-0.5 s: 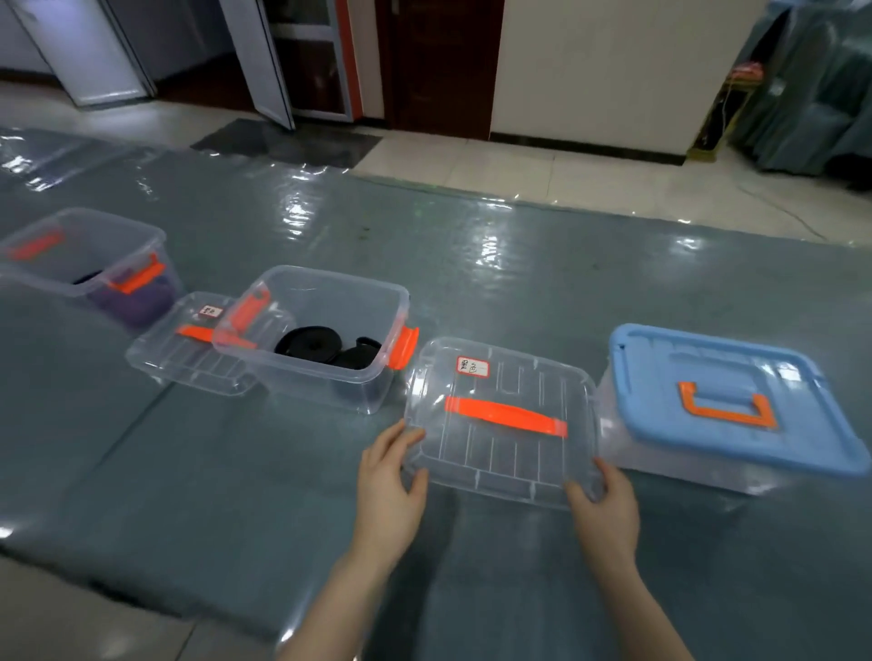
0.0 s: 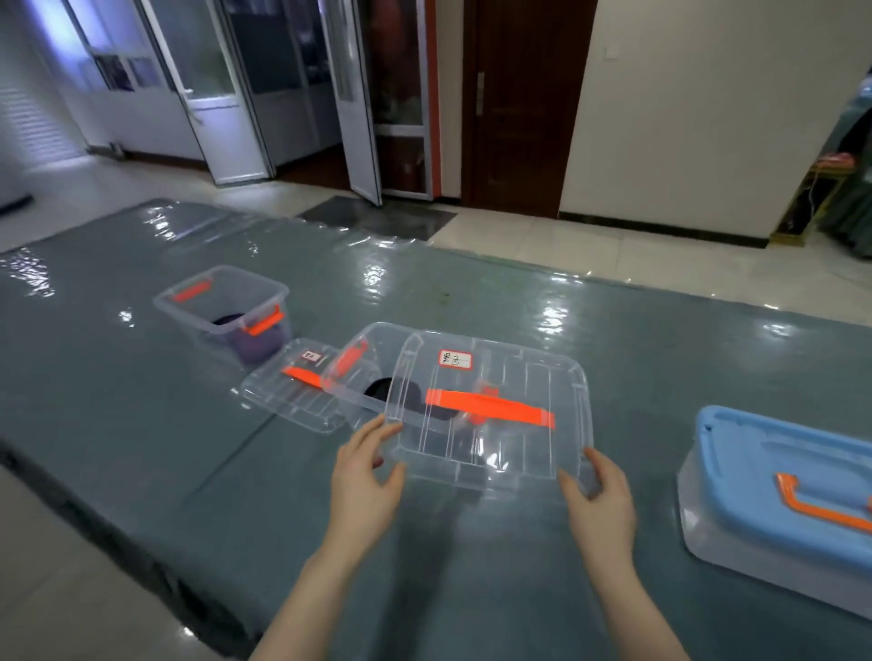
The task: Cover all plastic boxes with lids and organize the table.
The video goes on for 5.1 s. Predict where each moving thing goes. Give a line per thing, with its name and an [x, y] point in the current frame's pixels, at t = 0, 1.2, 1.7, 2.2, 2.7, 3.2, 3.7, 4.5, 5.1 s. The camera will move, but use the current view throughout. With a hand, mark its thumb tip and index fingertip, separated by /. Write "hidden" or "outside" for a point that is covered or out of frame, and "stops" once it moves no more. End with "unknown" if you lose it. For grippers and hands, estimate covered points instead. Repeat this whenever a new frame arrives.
clear plastic lid with orange handle: [489, 412] [407, 372] stops
clear plastic lid with orange handle: [307, 383] [307, 383] [307, 383] [307, 383] [307, 383] [309, 382] [304, 400] [230, 361] [219, 297]
left hand: [395, 466]/[403, 427] [335, 381]/[338, 363] [334, 371]/[339, 354] [334, 374]/[340, 357] [265, 376]/[271, 367] [243, 385]/[247, 375] [235, 390]/[239, 380] [139, 360]/[140, 339] [150, 290]/[151, 278]
right hand: [563, 477]/[582, 449] [457, 407]/[459, 397] [463, 399]/[477, 387] [460, 403]/[475, 390] [333, 361]/[327, 349] [295, 405]/[320, 399] [314, 418]/[338, 423] [257, 393]/[282, 385] [234, 311]/[257, 312]

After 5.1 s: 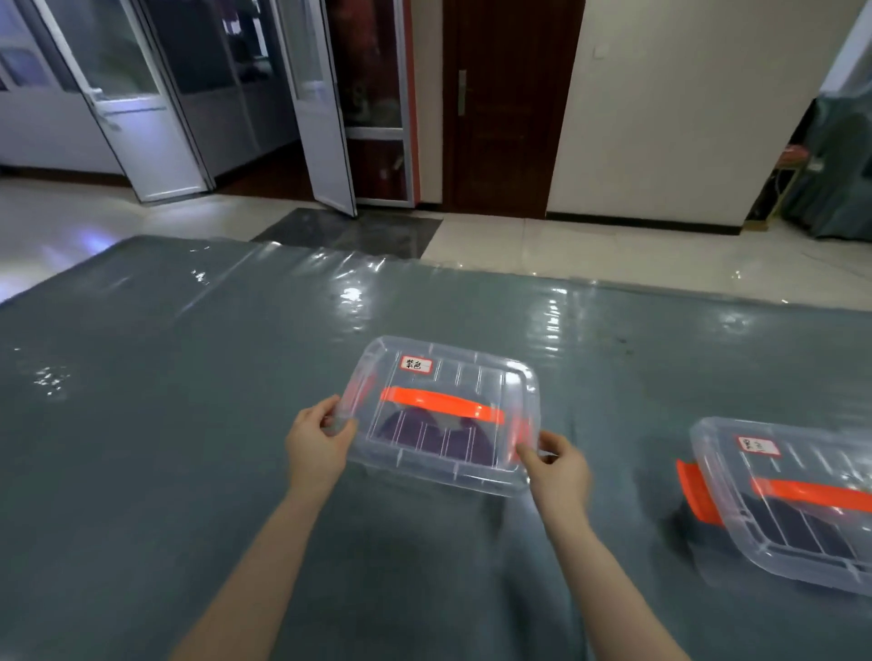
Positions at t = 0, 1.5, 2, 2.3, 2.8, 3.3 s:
left hand: [351, 423]/[337, 401] [360, 387]/[358, 385] [462, 406]/[467, 393] [657, 480]/[651, 470] [780, 505]/[738, 512] [752, 499]/[724, 483]
right hand: [519, 443]/[535, 435] [509, 423]/[517, 411] [580, 436]/[588, 424] [793, 492]/[787, 478] outside outside

